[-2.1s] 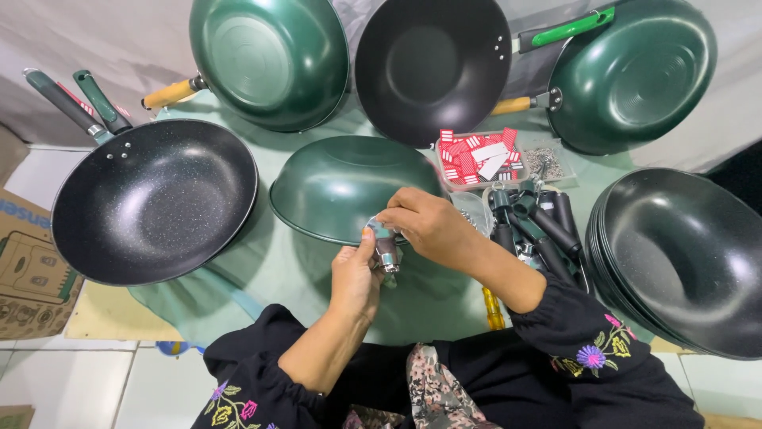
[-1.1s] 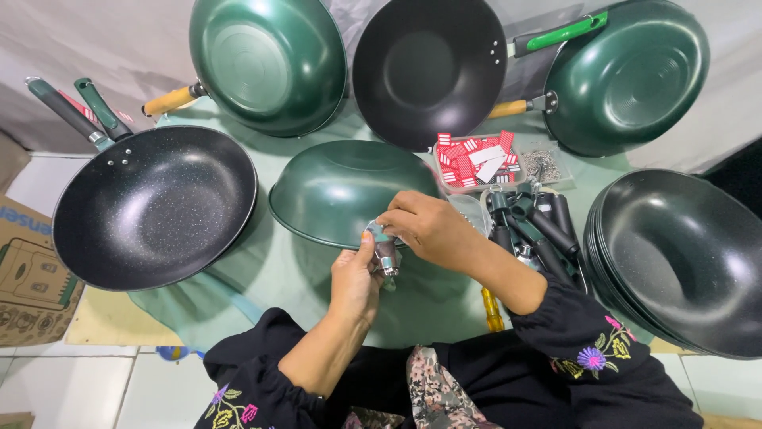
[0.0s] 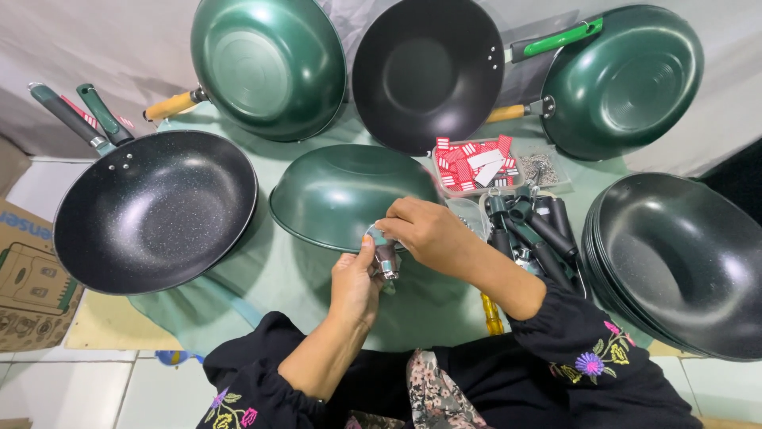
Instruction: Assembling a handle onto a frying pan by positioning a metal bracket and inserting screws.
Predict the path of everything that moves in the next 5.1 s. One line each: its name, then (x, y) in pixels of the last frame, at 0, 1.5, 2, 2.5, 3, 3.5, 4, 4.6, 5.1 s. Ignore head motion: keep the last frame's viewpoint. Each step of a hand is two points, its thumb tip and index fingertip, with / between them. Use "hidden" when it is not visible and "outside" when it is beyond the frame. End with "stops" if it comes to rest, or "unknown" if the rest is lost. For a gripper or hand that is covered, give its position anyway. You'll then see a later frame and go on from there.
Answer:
right hand: (380, 226)/(386, 229) (383, 232)/(391, 228) (387, 232)/(387, 231) (400, 229)/(400, 227) (433, 286)/(437, 279) (399, 289)/(402, 287) (430, 281)/(433, 282) (393, 231)/(388, 231) (394, 235)/(387, 232)

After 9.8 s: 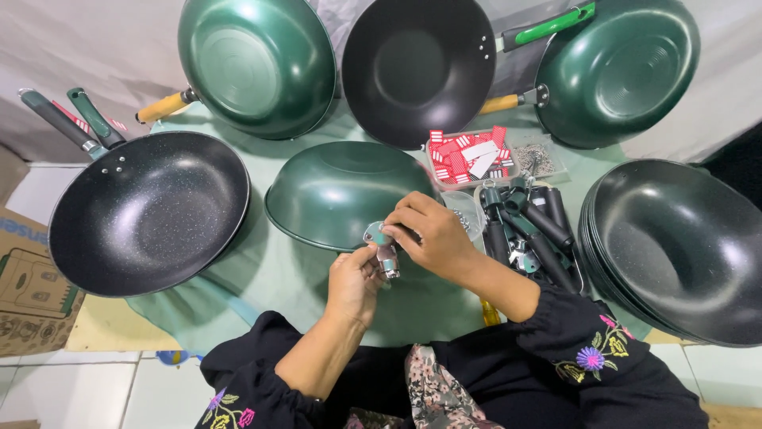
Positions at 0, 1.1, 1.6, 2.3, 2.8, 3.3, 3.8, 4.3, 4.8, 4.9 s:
metal handle bracket: (383, 248) (384, 245) (382, 239) (380, 236) (375, 234) (375, 235) (370, 226) (371, 228) (372, 234) (374, 234)
left hand: (378, 239)/(368, 251) (376, 239)/(368, 249) (372, 233)/(367, 244) (367, 232)/(361, 243) (360, 230)/(360, 238) (360, 232)/(361, 238) (352, 228)/(350, 235) (359, 229)/(354, 234) stops
right hand: (387, 225)/(387, 225) (388, 220)/(384, 224) (396, 206)/(396, 201) (458, 205)/(455, 205) (447, 208)/(451, 204) (449, 208)/(454, 205) (456, 210)/(453, 209) (376, 310)/(379, 304) (368, 307)/(372, 303) (372, 323)/(375, 319)

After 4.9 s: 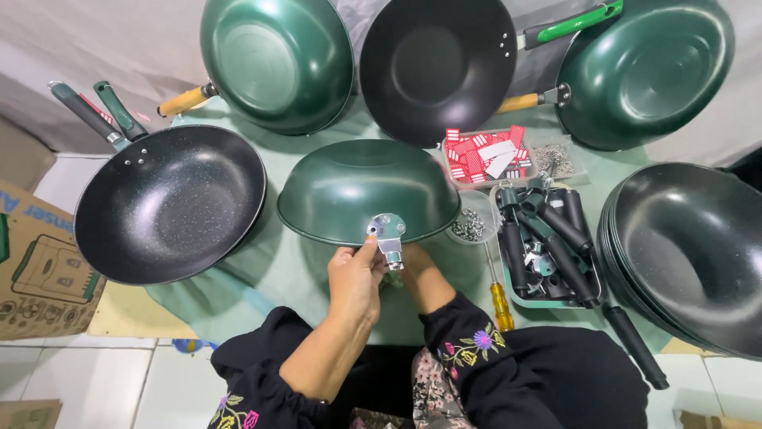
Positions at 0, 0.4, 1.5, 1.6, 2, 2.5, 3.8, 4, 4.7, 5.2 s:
metal handle bracket: (388, 237) (388, 241) (386, 244) (386, 245) (386, 241) (386, 240) (374, 241) (374, 243) (376, 243) (380, 244)
left hand: (375, 233)/(371, 236) (376, 236)/(372, 238) (373, 239)/(368, 239) (372, 240)/(369, 240) (370, 237)/(365, 235) (370, 239)/(364, 239) (358, 239)/(350, 242) (360, 237)/(353, 239) (361, 238)/(356, 238) (365, 238)/(361, 237)
right hand: (383, 326)/(387, 322) (400, 365)/(403, 362) (416, 347)/(419, 348) (417, 345)/(420, 346) (418, 333)/(421, 336) (382, 266)/(387, 272) (469, 212)/(468, 214) (464, 211)/(465, 213) (460, 216)/(461, 215) (440, 187)/(430, 186)

